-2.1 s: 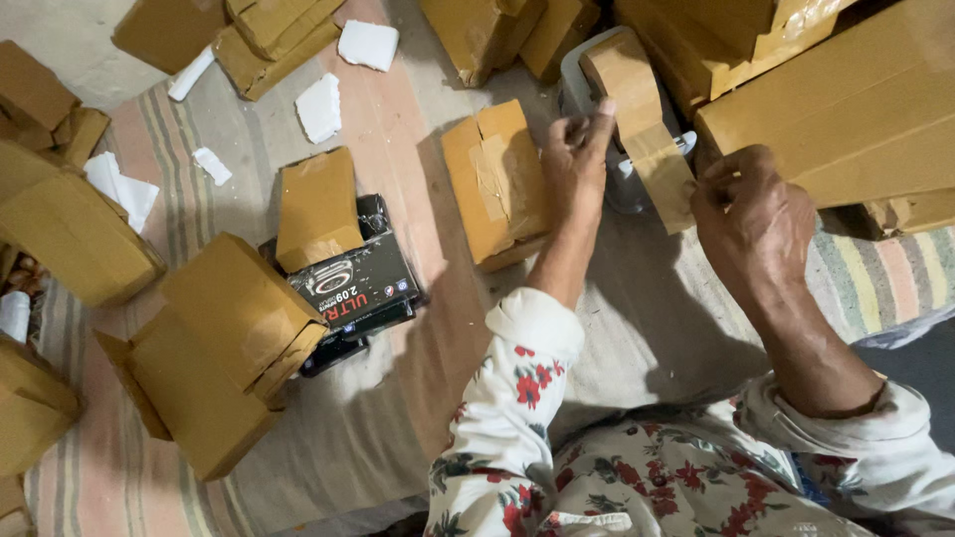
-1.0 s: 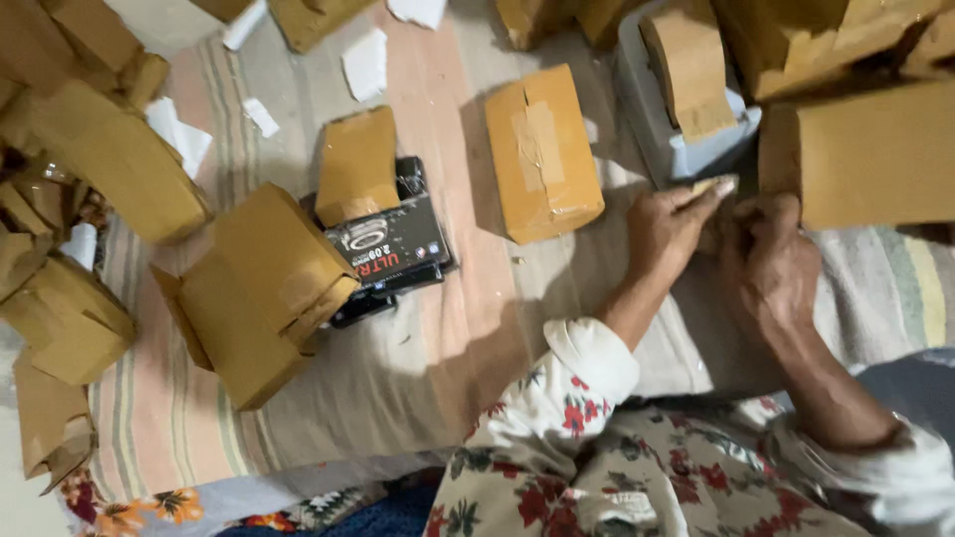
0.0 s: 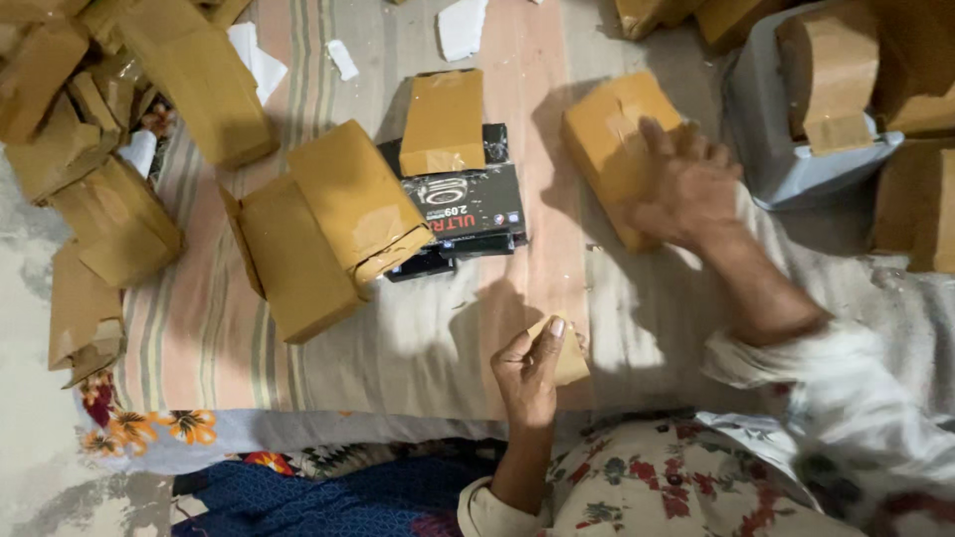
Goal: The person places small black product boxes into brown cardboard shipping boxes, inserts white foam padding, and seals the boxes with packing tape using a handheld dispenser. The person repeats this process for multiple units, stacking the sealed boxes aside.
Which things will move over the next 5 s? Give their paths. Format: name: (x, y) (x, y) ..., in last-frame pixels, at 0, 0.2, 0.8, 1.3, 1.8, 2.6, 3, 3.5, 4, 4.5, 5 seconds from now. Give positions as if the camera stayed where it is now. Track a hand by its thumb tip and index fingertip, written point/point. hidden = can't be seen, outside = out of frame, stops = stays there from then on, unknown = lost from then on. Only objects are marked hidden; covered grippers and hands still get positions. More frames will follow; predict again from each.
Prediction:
taped orange-brown cardboard box: (627, 154) (627, 180) (638, 189) (635, 188) (667, 140) (635, 228) (625, 261) (618, 237) (644, 229) (665, 225) (656, 219)
piece of brown packing tape: (563, 351) (565, 353) (565, 359) (566, 358) (562, 358) (566, 352) (624, 380) (572, 362) (579, 369) (583, 369) (588, 366)
left hand: (559, 329)/(566, 332) (562, 331)/(568, 326) (559, 338)/(566, 331) (562, 335)/(570, 334) (556, 339)/(561, 337) (555, 329)/(572, 332) (618, 359)/(638, 361) (562, 342)/(585, 346) (570, 347)/(586, 350) (573, 348)/(586, 349) (581, 342)/(594, 343)
right hand: (624, 213)/(653, 125) (631, 276)/(649, 175) (641, 261)/(647, 216) (630, 289)/(644, 185) (702, 173)/(729, 122) (704, 232)/(715, 195) (547, 209)/(563, 197) (597, 252)/(601, 186) (699, 347)/(745, 237) (689, 297)/(767, 213) (657, 303)/(721, 230)

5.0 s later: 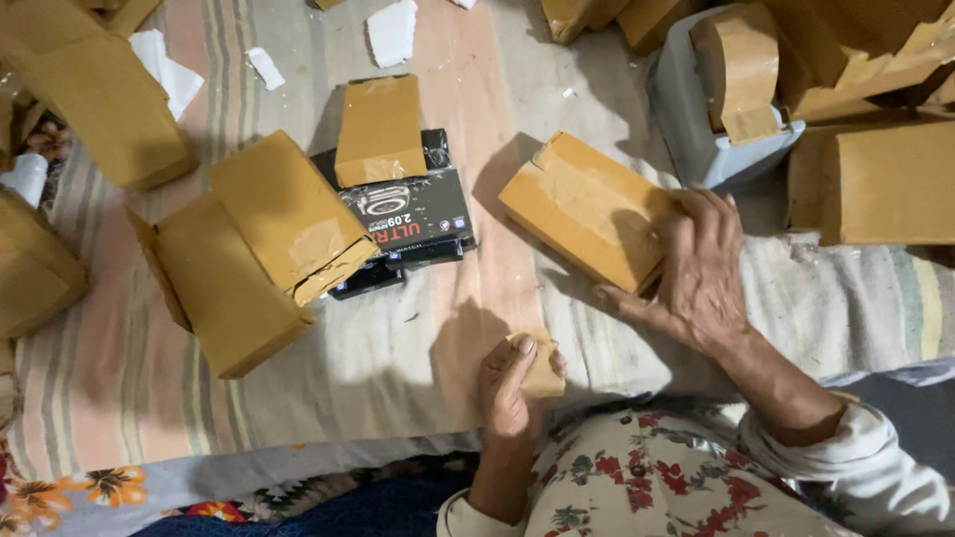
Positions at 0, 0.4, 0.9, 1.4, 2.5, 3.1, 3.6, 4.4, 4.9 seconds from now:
slim brown cardboard box with end flap: (379, 130) (379, 130) (379, 130) (379, 130) (601, 184) (556, 196) (562, 219) (602, 269) (575, 247)
black ULTRA smartwatch box: (406, 212) (406, 212) (406, 212) (406, 212) (406, 212) (406, 212) (406, 212) (425, 195) (514, 26)
piece of brown packing tape: (539, 364) (528, 339) (551, 160) (629, 152) (526, 123) (509, 95) (536, 97) (600, 108) (549, 123)
left hand: (529, 341)/(542, 340) (514, 324)/(531, 319) (535, 153)/(557, 142) (613, 151)/(632, 145) (511, 119)/(538, 102) (550, 142)/(518, 86) (556, 136)/(553, 111) (580, 158)/(576, 139) (572, 156)/(557, 136)
right hand: (600, 294)/(653, 217) (602, 282)/(630, 189) outside (419, 86)/(447, 17) (643, 153)/(656, 119) (606, 121)/(615, 95) (593, 112)/(606, 125) (454, 243)/(394, 142) (517, 7)/outside

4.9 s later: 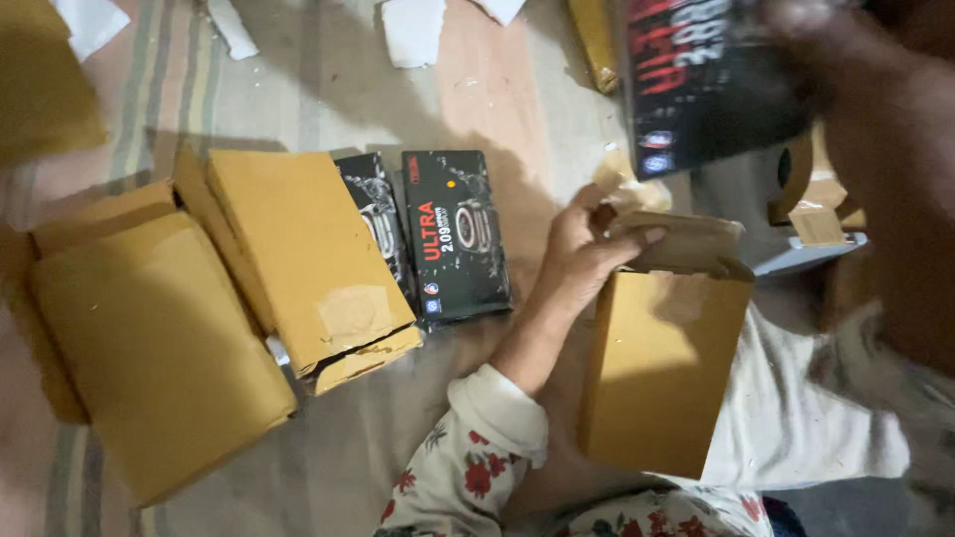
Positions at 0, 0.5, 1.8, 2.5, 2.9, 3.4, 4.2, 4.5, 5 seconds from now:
slim brown cardboard box with end flap: (662, 358) (745, 368) (720, 389) (722, 408) (664, 355) (672, 337) (655, 331) (662, 327) (645, 330)
black ULTRA smartwatch box: (716, 75) (920, 135) (858, 173) (797, 175) (835, 129) (794, 204) (680, 252) (673, 247) (663, 238)
piece of brown packing tape: (633, 185) (659, 159) (666, 176) (642, 151) (628, 135) (621, 138) (570, 142) (616, 135) (596, 136)
left hand: (655, 234)/(636, 202) (706, 237)/(664, 130) (685, 242)/(668, 174) (694, 255)/(681, 195) (658, 188)/(636, 139) (641, 183)/(623, 116) (613, 199)/(555, 101) (673, 268)/(594, 87) (627, 196)/(580, 94)
right hand: (732, 51)/(756, 11) (931, 191)/(954, 155) (899, 215)/(858, 192) (798, 250)/(798, 235) (812, 218)/(862, 171) outside (681, 286)/(774, 176) (707, 263)/(758, 170) (713, 271)/(715, 262)

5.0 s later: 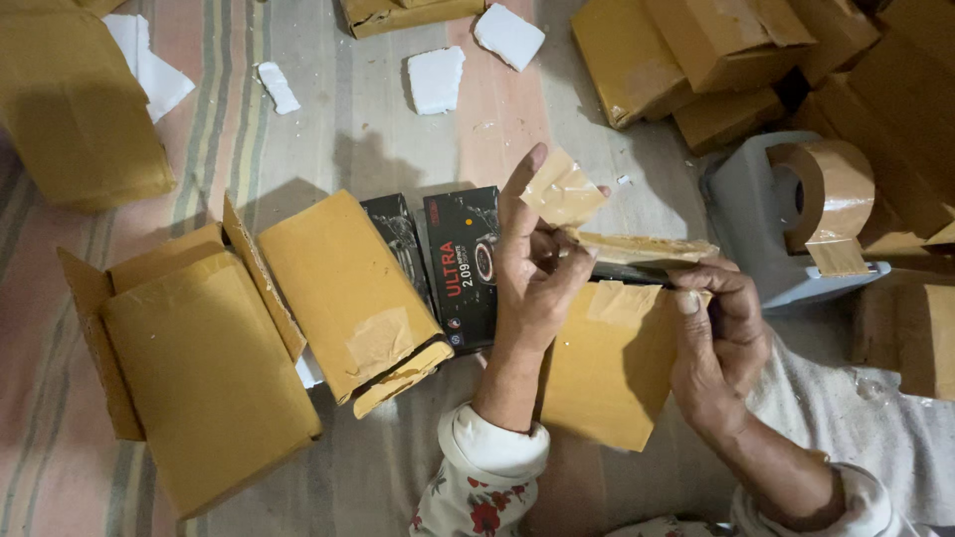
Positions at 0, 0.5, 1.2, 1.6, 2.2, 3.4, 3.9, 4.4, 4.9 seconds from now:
slim brown cardboard box with end flap: (615, 355) (642, 322) (634, 321) (626, 322) (670, 350) (667, 376) (661, 383) (675, 393) (675, 407)
piece of brown packing tape: (563, 189) (586, 224) (567, 216) (571, 220) (564, 183) (671, 294) (647, 285) (641, 284) (640, 297)
left hand: (594, 238)/(546, 156) (619, 289)/(604, 203) (603, 259)/(581, 201) (596, 269)/(585, 205) (541, 241)/(560, 202) (663, 272)/(654, 263) (644, 263)/(634, 265) (635, 269)/(627, 284) (635, 268)/(629, 276)
right hand: (690, 298)/(692, 289) (718, 276)/(720, 257) (714, 268)/(711, 257) (694, 286)/(684, 272) (662, 265)/(666, 240) (681, 321)/(677, 347) (664, 322)/(664, 335) (674, 313)/(677, 286) (669, 327)/(662, 314)

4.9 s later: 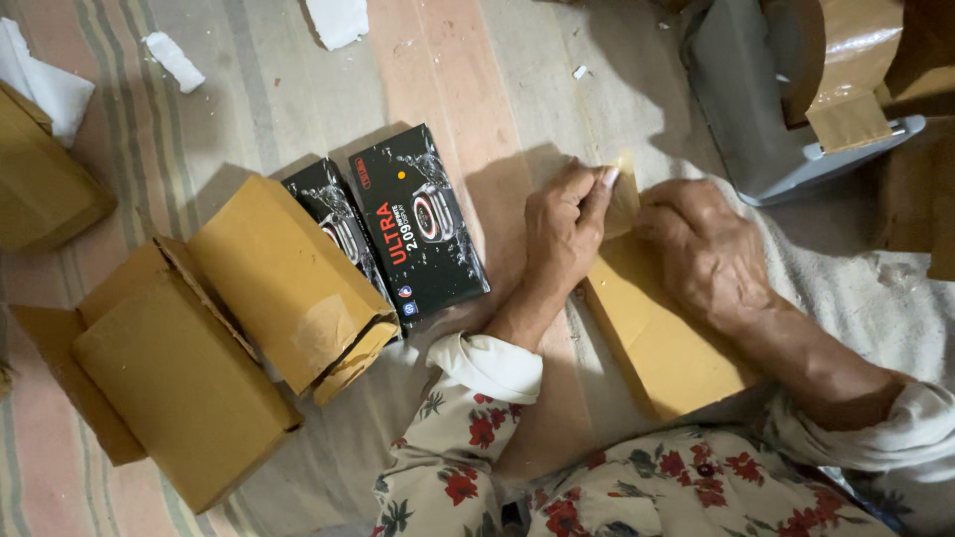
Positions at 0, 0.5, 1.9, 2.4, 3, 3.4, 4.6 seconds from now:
slim brown cardboard box with end flap: (664, 321) (672, 313) (716, 358) (794, 452) (815, 505) (824, 524) (554, 229)
piece of brown packing tape: (621, 201) (621, 201) (703, 342) (765, 445) (799, 499) (808, 528) hidden
left hand: (611, 169)/(608, 178) (600, 186)/(613, 165) (716, 356)/(715, 307) (792, 476)/(775, 411) (696, 482)/(686, 426) outside (480, 175)/(458, 180)
right hand: (658, 231)/(648, 218) (667, 256)/(649, 219) (683, 405)/(733, 316) (785, 398)/(841, 386) (792, 443)/(821, 398) (882, 396)/(792, 332) (585, 192)/(643, 150)

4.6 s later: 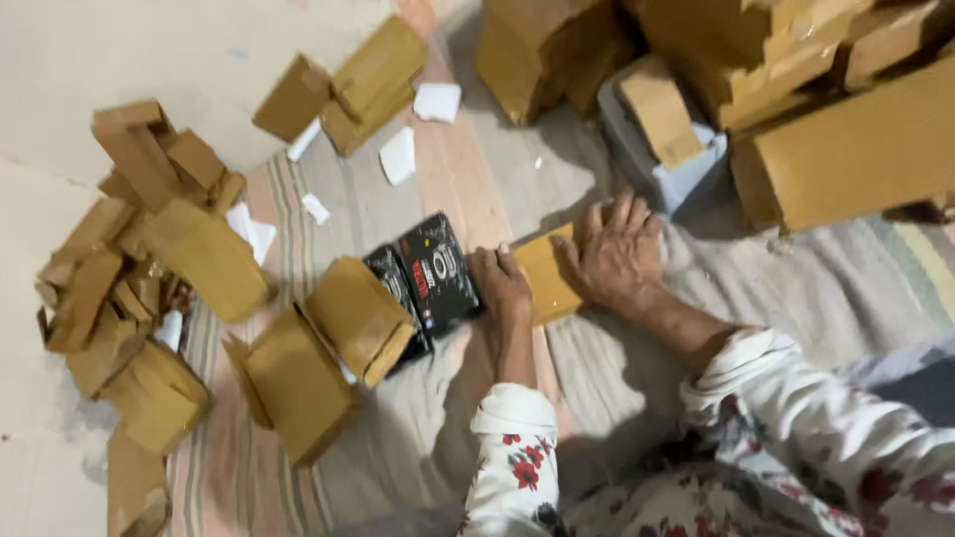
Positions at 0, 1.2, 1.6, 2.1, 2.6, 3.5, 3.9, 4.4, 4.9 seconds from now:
slim brown cardboard box with end flap: (558, 272) (563, 265) (565, 272) (569, 270) (564, 266) (565, 266) (564, 251) stops
left hand: (503, 244)/(494, 251) (518, 249)/(498, 251) (519, 248)/(501, 251) (525, 245)/(505, 250) (579, 284)/(537, 244) (537, 241)/(526, 236) (546, 254)/(509, 235) (543, 239)/(515, 242) (535, 239)/(515, 239)
right hand: (559, 237)/(599, 203) (548, 255)/(602, 212) (575, 242)/(604, 203) (581, 236)/(607, 215) (569, 279)/(575, 220) (548, 246)/(553, 231) (565, 243)/(587, 201) (581, 217)/(597, 206) (576, 217)/(597, 196)

